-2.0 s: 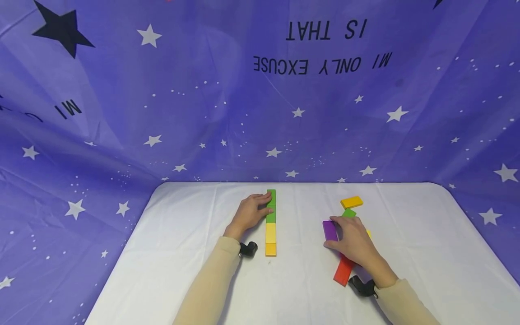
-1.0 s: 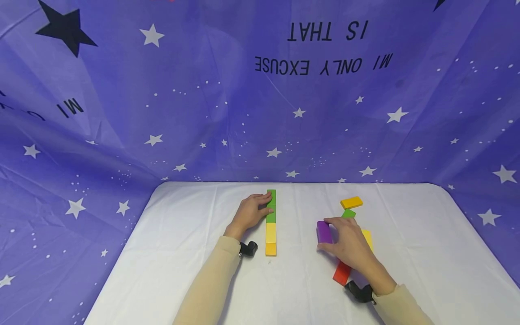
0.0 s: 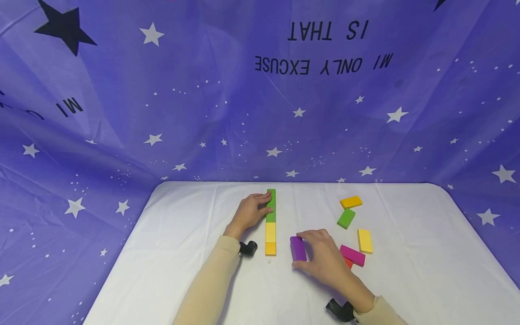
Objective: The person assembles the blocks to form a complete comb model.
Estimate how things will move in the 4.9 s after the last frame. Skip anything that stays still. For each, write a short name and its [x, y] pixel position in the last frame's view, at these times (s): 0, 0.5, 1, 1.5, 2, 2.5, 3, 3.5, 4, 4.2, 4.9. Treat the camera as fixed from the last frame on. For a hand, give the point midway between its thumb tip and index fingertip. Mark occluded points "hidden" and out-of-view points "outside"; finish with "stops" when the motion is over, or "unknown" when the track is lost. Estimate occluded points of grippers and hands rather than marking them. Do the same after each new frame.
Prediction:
purple block: [298, 249] [288, 257] [280, 261] [276, 264] [273, 266] stops
right hand: [294, 251] [283, 259] [276, 264] [271, 267] [268, 271] [267, 272] [267, 272] [272, 270] [270, 269] [270, 269] [285, 258]

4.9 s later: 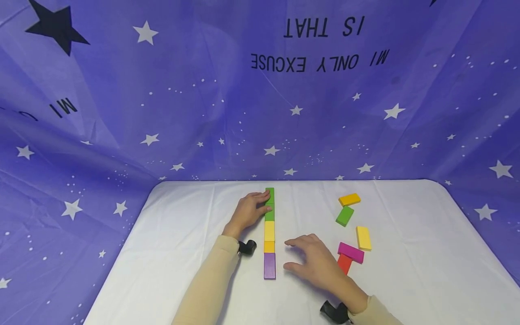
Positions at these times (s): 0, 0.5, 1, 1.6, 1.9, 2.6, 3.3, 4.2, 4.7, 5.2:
magenta block: [351, 253] [351, 253] [351, 253] [351, 252] [348, 249] [332, 241] [333, 240] [331, 239] [325, 240] [313, 248]
right hand: [283, 257] [311, 245] [335, 244] [351, 253] [347, 251] [333, 240] [332, 239] [326, 240] [320, 241] [308, 248]

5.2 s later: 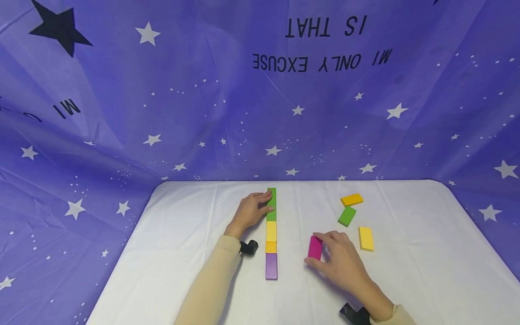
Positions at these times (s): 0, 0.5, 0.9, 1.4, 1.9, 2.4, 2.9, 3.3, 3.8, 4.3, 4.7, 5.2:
magenta block: [315, 248] [299, 260] [288, 269] [280, 278] [275, 288] [273, 292] [273, 298] [273, 299] [272, 295] stops
right hand: [309, 249] [293, 262] [282, 272] [274, 282] [268, 292] [267, 298] [266, 303] [270, 302] [269, 298] [270, 297] [284, 271] [319, 231]

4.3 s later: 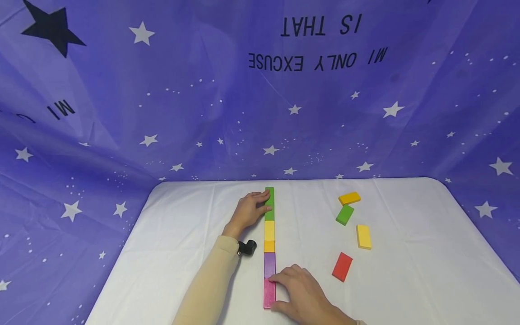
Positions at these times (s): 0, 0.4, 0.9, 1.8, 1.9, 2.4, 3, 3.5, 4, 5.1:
green block: [344, 215] [344, 215] [344, 215] [344, 215] [344, 215] [345, 215] [344, 216] [340, 214] [330, 209] [309, 200]
right hand: [268, 297] [282, 270] [316, 230] [339, 213] [341, 213] [344, 215] [346, 217] [342, 215] [331, 210] [308, 202]

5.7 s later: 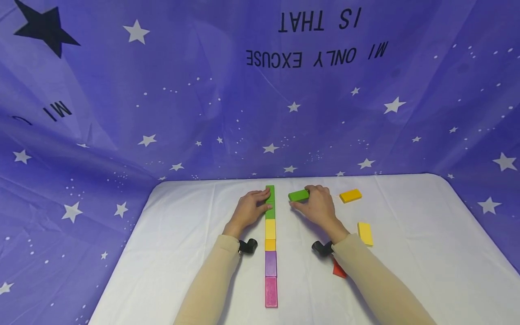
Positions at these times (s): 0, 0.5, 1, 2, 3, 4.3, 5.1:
green block: [298, 195] [291, 192] [287, 190] stops
right hand: [298, 196] [290, 192] [286, 190] [285, 188] [288, 188] [304, 183] [339, 183]

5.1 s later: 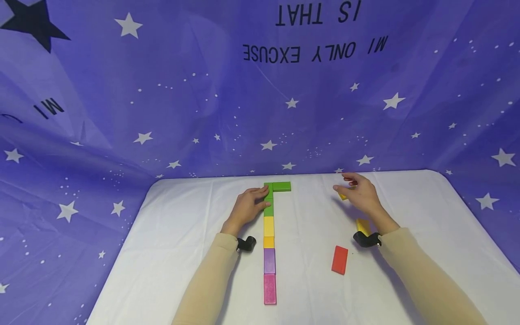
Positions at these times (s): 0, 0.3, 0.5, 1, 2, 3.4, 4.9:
orange-yellow block: [347, 193] [347, 193] [347, 193] [350, 192] [349, 191] [324, 191] [293, 198]
right hand: [338, 180] [349, 182] [352, 184] [351, 192] [350, 193] [323, 191] [292, 199]

